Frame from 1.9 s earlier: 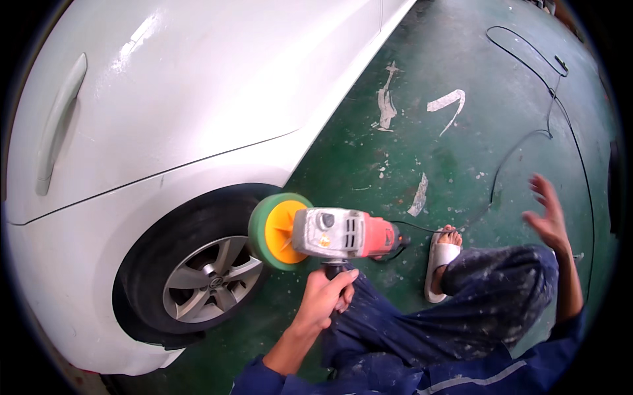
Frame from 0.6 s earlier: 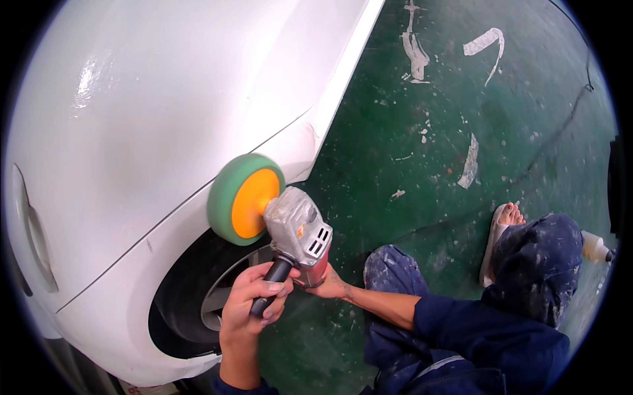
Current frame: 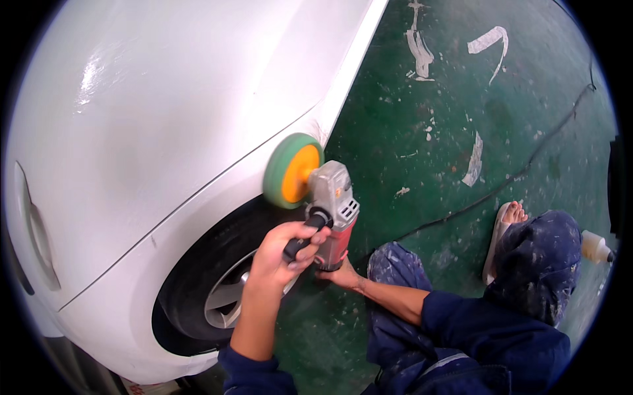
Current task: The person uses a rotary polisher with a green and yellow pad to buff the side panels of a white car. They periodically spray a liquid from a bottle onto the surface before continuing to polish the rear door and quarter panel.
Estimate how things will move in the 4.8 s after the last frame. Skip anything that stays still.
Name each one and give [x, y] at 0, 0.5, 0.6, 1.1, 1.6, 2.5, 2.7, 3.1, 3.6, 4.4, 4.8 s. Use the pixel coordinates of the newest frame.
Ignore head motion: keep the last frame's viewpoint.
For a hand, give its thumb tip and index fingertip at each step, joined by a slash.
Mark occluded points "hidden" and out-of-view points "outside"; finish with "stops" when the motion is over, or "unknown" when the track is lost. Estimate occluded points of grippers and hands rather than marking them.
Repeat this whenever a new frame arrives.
red rotary polisher with green and yellow pad: [326, 197] [316, 208] [318, 203] [306, 213] [312, 202] [288, 233] [295, 214] [360, 147] [353, 139] [381, 120] [380, 124]
left hand: [306, 229]/[321, 232] [299, 247]/[317, 244] [303, 238]/[321, 238] [294, 256]/[314, 251] [291, 246]/[314, 243] [278, 286]/[299, 274] [280, 267]/[303, 258] [365, 132]/[366, 136] [372, 131]/[369, 137] [344, 123]/[368, 127] [340, 139]/[366, 138]
right hand: [316, 273]/[317, 253] [319, 283]/[315, 263] [320, 283]/[316, 262] [315, 286]/[310, 267] [316, 278]/[312, 262] [302, 297]/[297, 281] [310, 284]/[304, 267] [353, 237]/[350, 227] [344, 237]/[342, 231] [413, 191]/[418, 191] [422, 177]/[427, 176]

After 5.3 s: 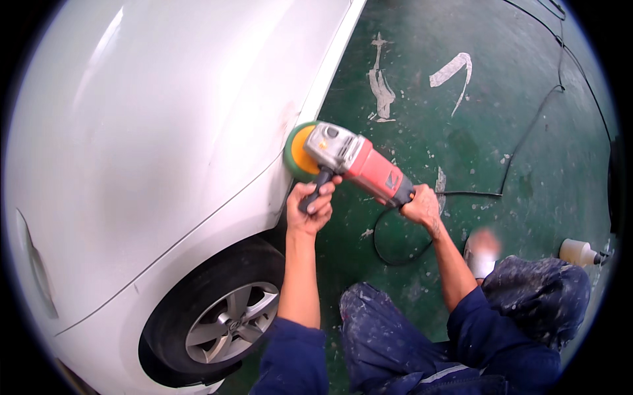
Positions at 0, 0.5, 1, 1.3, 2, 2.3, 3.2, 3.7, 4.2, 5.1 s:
red rotary polisher with green and yellow pad: [346, 156] [343, 157] [293, 240] [283, 218] [271, 219] [278, 203] [231, 281] [214, 238] [158, 341] [212, 250]
left hand: [309, 185]/[336, 180] [329, 155]/[338, 161] [280, 315]/[305, 296] [255, 299]/[291, 275] [246, 301]/[283, 275] [254, 277]/[292, 255] [215, 373]/[246, 341] [196, 350]/[207, 309] outside/[147, 391] [195, 334]/[192, 333]
right hand: [406, 202]/[408, 199] [356, 236]/[358, 230] [303, 302]/[298, 286] [311, 278]/[308, 263] [328, 268]/[326, 258] [335, 263]/[335, 253] [311, 298]/[308, 291] [307, 276]/[305, 265] [274, 329]/[268, 314] [290, 297]/[291, 289]

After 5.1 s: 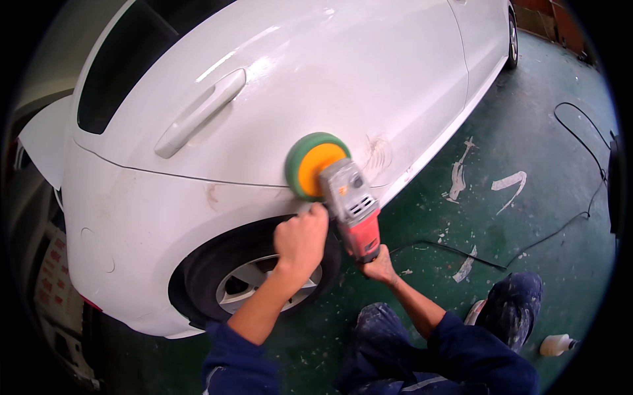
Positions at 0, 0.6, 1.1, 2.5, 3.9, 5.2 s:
red rotary polisher with green and yellow pad: [345, 195] [316, 183] [266, 227] [319, 231] [306, 242] [253, 266]
left hand: [311, 222]/[311, 219] [272, 210]/[271, 208] [232, 264]/[224, 254] [288, 262]/[287, 260] [274, 273]/[274, 274] [233, 290]/[228, 275]
right hand: [354, 257]/[356, 255] [353, 260]/[358, 257] [328, 280]/[332, 276] [336, 284]/[336, 277] [329, 300]/[329, 295] [310, 303]/[308, 293]

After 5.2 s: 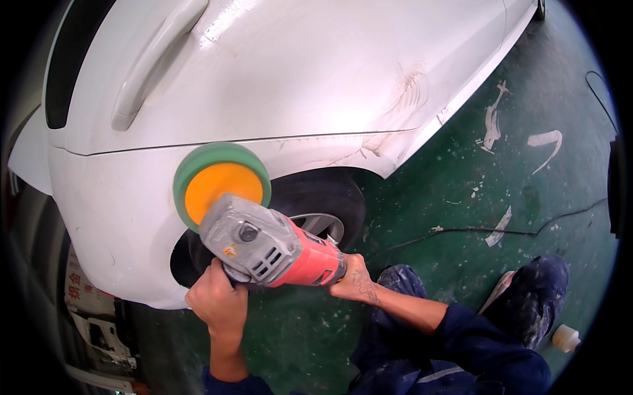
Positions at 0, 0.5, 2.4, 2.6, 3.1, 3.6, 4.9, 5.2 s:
red rotary polisher with green and yellow pad: [257, 239] [336, 211] [404, 187] [400, 186] [435, 119] [329, 169] [342, 65] [359, 96]
left hand: [234, 274]/[225, 257] [293, 250]/[292, 244] [383, 205]/[383, 205] [382, 204]/[382, 204] [405, 124]/[409, 122] [313, 203]/[305, 183] [290, 95]/[286, 90] [310, 125]/[306, 122]
right hand: [328, 275]/[325, 262] [346, 272]/[344, 265] [353, 255]/[358, 241] [357, 254]/[363, 238] [410, 198]/[411, 191] [379, 217]/[378, 212] [415, 151]/[419, 146] [397, 179]/[394, 166]

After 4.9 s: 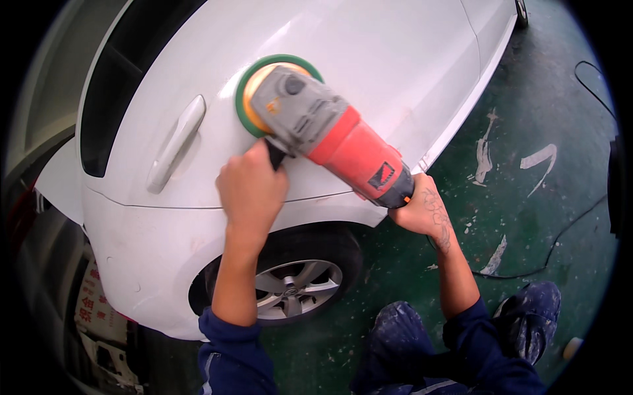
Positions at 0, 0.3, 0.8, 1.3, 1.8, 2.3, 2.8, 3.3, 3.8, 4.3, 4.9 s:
red rotary polisher with green and yellow pad: [318, 130] [338, 158] [254, 235] [257, 249] [197, 295] [180, 282] [185, 277] [186, 266] [183, 266] [182, 263] [192, 264]
left hand: [270, 165]/[266, 159] [291, 192]/[287, 189] [236, 276]/[224, 265] [235, 294]/[222, 275] [189, 322]/[178, 309] [170, 307]/[165, 301] [169, 306]/[166, 303] [166, 292]/[168, 289] [169, 291]/[168, 288] [171, 292]/[172, 290] [176, 294]/[174, 291]
right hand: [396, 206]/[402, 199] [383, 233]/[379, 221] [342, 277]/[344, 267] [342, 287]/[342, 276] [270, 333]/[272, 320] [252, 334]/[259, 328] [260, 332]/[265, 325] [268, 342]/[278, 334] [279, 341]/[288, 334] [277, 340]/[287, 330] [278, 332]/[287, 325]

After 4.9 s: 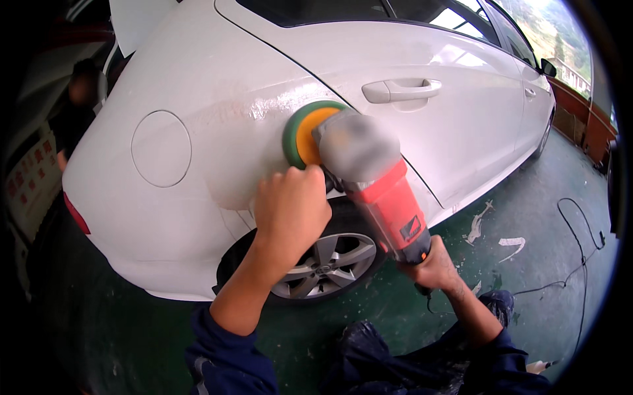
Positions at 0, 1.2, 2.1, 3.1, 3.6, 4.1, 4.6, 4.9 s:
red rotary polisher with green and yellow pad: [368, 173] [358, 209] [346, 178] [203, 257] [236, 229] [226, 229] [254, 197] [264, 231]
left hand: [309, 197]/[307, 194] [318, 235]/[308, 242] [295, 193]/[288, 190] [194, 265]/[189, 267] [213, 251]/[205, 241] [203, 258]/[195, 246] [214, 228]/[208, 220] [232, 262]/[225, 255]
right hand: [401, 266]/[407, 261] [391, 282]/[393, 279] [396, 271]/[402, 265] [295, 286]/[300, 276] [332, 286]/[338, 273] [325, 283]/[330, 271] [345, 269]/[353, 261] [359, 293]/[368, 284]

